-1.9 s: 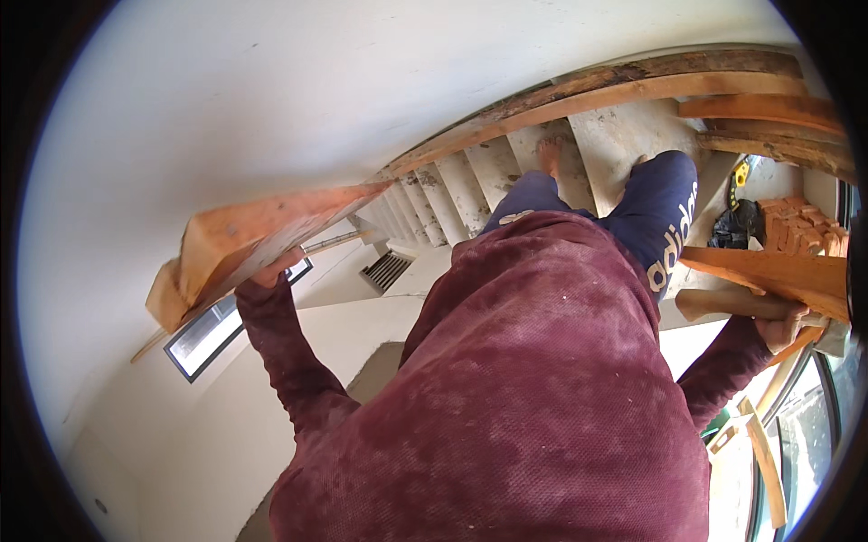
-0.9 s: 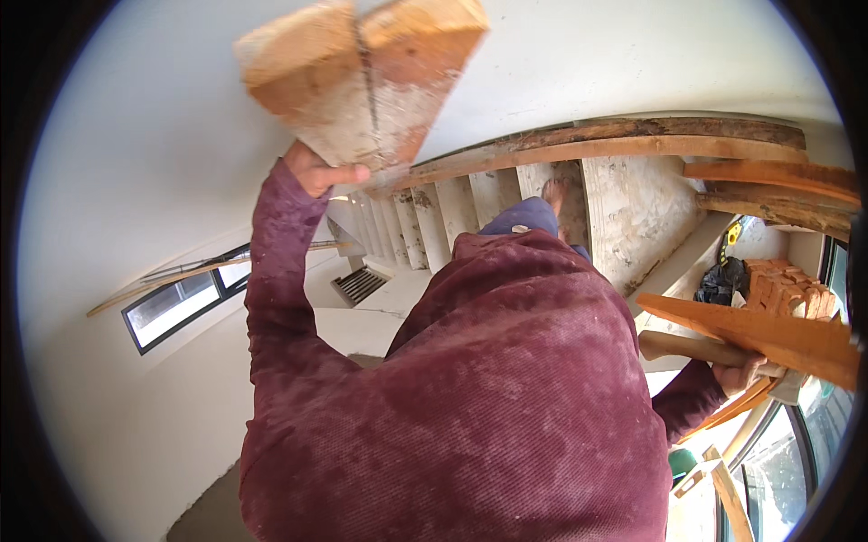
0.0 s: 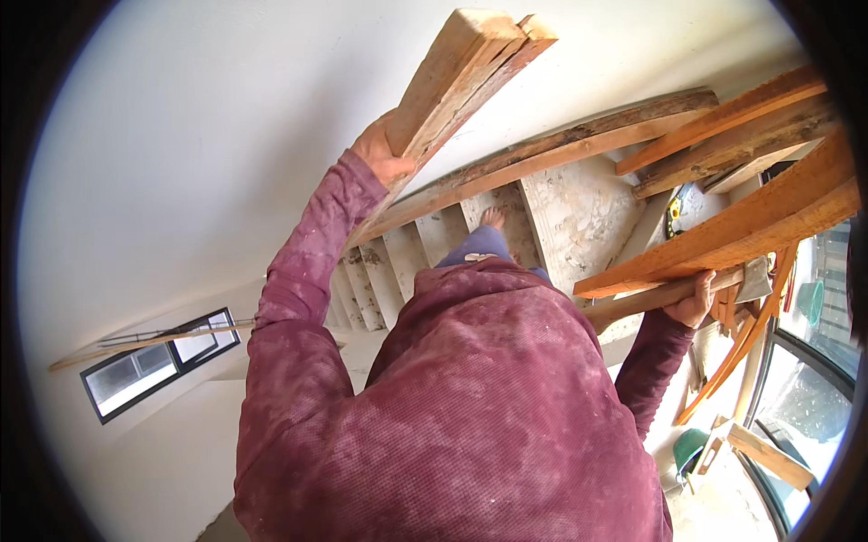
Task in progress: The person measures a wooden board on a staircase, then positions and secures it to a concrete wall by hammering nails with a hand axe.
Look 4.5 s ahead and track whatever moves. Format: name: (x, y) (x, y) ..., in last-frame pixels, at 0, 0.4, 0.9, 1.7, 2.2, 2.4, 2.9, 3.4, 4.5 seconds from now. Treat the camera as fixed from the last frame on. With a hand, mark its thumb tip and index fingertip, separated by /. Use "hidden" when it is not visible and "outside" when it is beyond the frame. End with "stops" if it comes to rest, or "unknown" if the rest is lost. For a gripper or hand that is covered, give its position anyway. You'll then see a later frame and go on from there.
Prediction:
hand axe with wooden handle: (685, 289) (697, 293) (667, 273) (560, 350) (566, 313) (568, 312) (605, 330) (624, 292) (654, 281)
orange plank with nails: (726, 241) (722, 249) (684, 236) (594, 216) (513, 278) (515, 277) (554, 248) (571, 218) (604, 219)
pair of rough wooden beams: (420, 135) (403, 148) (422, 136) (473, 104) (453, 127) (457, 119) (466, 119) (478, 119) (549, 134)
left hand: (413, 164)/(416, 122) (400, 171)/(403, 131) (409, 171)/(424, 128) (472, 139)/(484, 91) (445, 112)/(491, 73) (453, 100)/(496, 66) (471, 141)/(504, 79) (478, 131)/(498, 100) (547, 131)/(559, 130)
right hand: (709, 273)/(707, 249) (730, 272)/(723, 245) (714, 257)/(698, 212) (536, 325)/(570, 302) (508, 305)/(539, 291) (515, 304)/(544, 293) (555, 322)/(580, 297) (583, 298)/(600, 274) (623, 283)/(631, 267)

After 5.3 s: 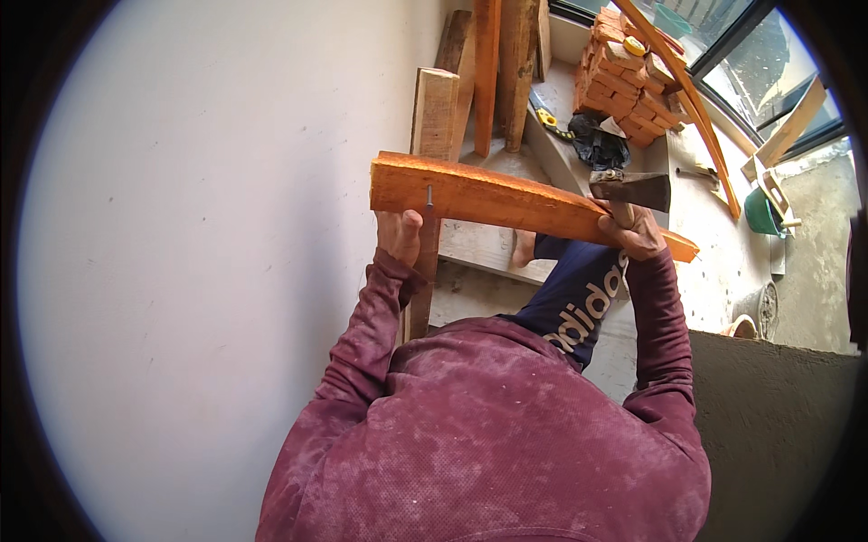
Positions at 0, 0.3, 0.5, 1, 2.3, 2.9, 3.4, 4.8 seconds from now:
hand axe with wooden handle: (624, 203) (625, 199) (624, 196) (617, 212) (621, 213) (634, 205) (626, 212) (667, 205)
orange plank with nails: (542, 209) (542, 203) (540, 200) (539, 206) (546, 209) (550, 203) (554, 206) (587, 142)
pair of rough wooden beams: (429, 217) (435, 218) (436, 218) (418, 211) (410, 216) (423, 219) (429, 219) (420, 223)
left hand: (405, 218)/(419, 193) (419, 218)/(439, 192) (433, 216)/(440, 196) (443, 215)/(427, 189) (423, 226)/(399, 178) (457, 223)/(411, 188) (448, 227)/(414, 180) (439, 202)/(425, 171)
right hand: (602, 220)/(594, 201) (604, 217)/(595, 197) (603, 212)/(596, 192) (596, 221)/(594, 195) (599, 225)/(594, 195) (611, 216)/(605, 191) (606, 220)/(602, 193) (635, 195)/(632, 188)

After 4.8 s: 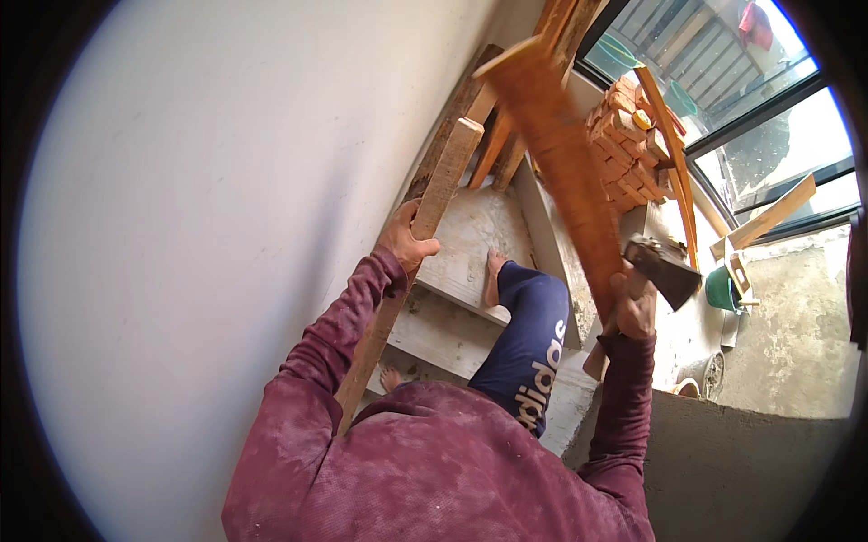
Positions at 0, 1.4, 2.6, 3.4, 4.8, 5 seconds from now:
hand axe with wooden handle: (640, 287) (609, 289) stops
orange plank with nails: (583, 217) (550, 277) stops
pair of rough wooden beams: (410, 257) (437, 263) (420, 259) (428, 265) stops
left hand: (433, 242)/(423, 207) (457, 277)/(433, 228) (407, 217)/(420, 205) (400, 234)/(425, 210) (437, 280)/(434, 231) (434, 275)/(433, 230)
right hand: (614, 275)/(612, 266) (588, 291)/(593, 281) (594, 293)/(598, 283) (594, 291)/(595, 270) stops

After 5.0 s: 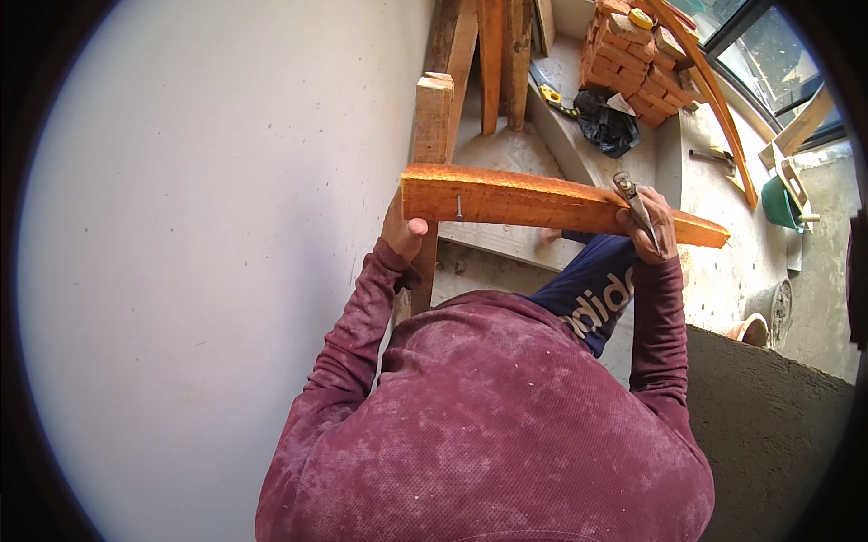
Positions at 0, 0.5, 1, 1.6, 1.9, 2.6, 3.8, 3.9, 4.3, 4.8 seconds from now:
hand axe with wooden handle: (637, 213) (640, 216) (636, 217) (632, 208) (638, 213) (632, 210) (616, 222) (617, 220) (618, 220) (597, 234)
left hand: (420, 228)/(428, 183) (404, 221)/(431, 183) (411, 218)/(419, 171) (416, 212)/(420, 163) (434, 210)/(414, 160) (427, 208)/(421, 159) (415, 227)/(436, 207) (421, 221)/(438, 206) (435, 205)/(437, 204) (442, 194)/(443, 199)
right hand: (618, 216)/(624, 197) (620, 217)/(624, 199) (619, 214)/(624, 194) (615, 210)/(621, 193) (617, 209)/(622, 191) (613, 209)/(618, 192) (603, 222)/(608, 197) (605, 218)/(610, 198) (603, 216)/(606, 189) (558, 274)/(571, 230)

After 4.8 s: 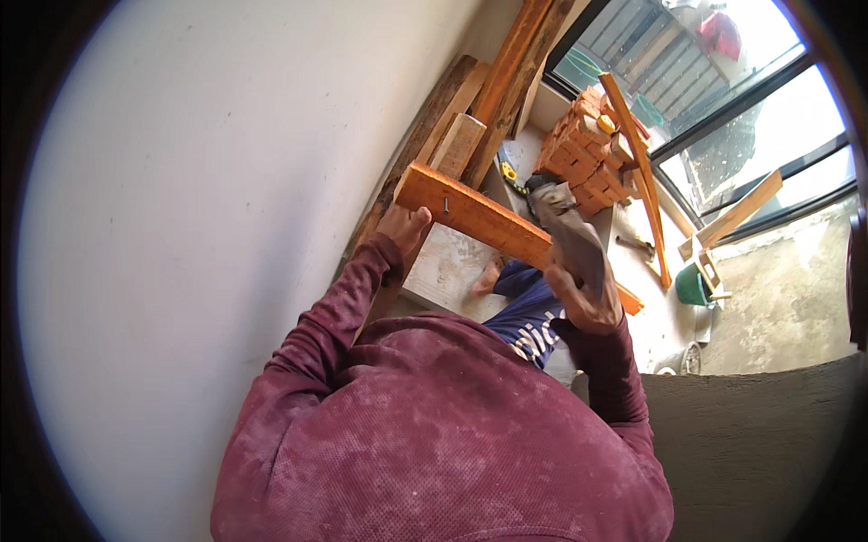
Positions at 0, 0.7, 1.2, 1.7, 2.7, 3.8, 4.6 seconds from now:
hand axe with wooden handle: (572, 247) (544, 266) (537, 235) (591, 249) (599, 224) (525, 233) (501, 244)
orange plank with nails: (522, 238) (507, 222) (522, 227) (529, 235) (527, 239) (510, 217) (523, 255)
pair of rough wooden beams: (414, 230) (419, 224) (425, 219) (428, 225) (422, 231) (425, 217) (406, 248)
left hand: (430, 212)/(418, 223) (450, 204)/(432, 181) (451, 200)/(432, 178) (454, 201)/(433, 182) (448, 207)/(425, 183) (433, 191)/(417, 171) (385, 217)/(416, 203)
right hand: (539, 274)/(552, 244) (530, 272)/(527, 253) (519, 250)/(529, 229) (556, 249)/(557, 232) (562, 239)/(568, 221) (534, 249)/(539, 230) (501, 268)/(521, 234)

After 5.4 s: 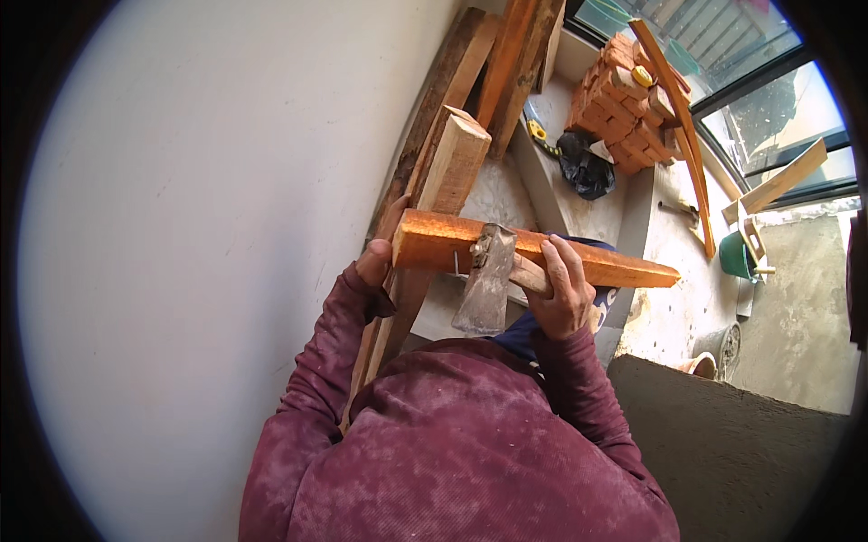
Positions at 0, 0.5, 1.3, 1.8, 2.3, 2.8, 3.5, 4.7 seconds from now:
hand axe with wooden handle: (513, 274) (510, 265) (498, 274) (493, 260) (504, 240) (505, 280) (509, 261) (502, 296)
orange plank with nails: (542, 255) (531, 251) (526, 253) (528, 247) (538, 239) (544, 232) (553, 223) (535, 251)
pair of rough wooden beams: (414, 264) (407, 270) (402, 273) (404, 268) (407, 256) (408, 251) (420, 240) (413, 275)
left hand: (371, 242)/(409, 199) (357, 235)/(413, 197) (353, 242)/(408, 194) (355, 230)/(411, 198) (380, 195)/(416, 191) (391, 185)/(423, 185) (401, 174)/(424, 169) (415, 241)/(417, 218)
right hand: (535, 275)/(548, 241) (534, 275)/(542, 232) (535, 278)/(536, 238) (527, 264)/(536, 226) (509, 271)/(535, 219) (498, 313)/(512, 290) (515, 291)/(531, 270) (508, 315)/(522, 296)

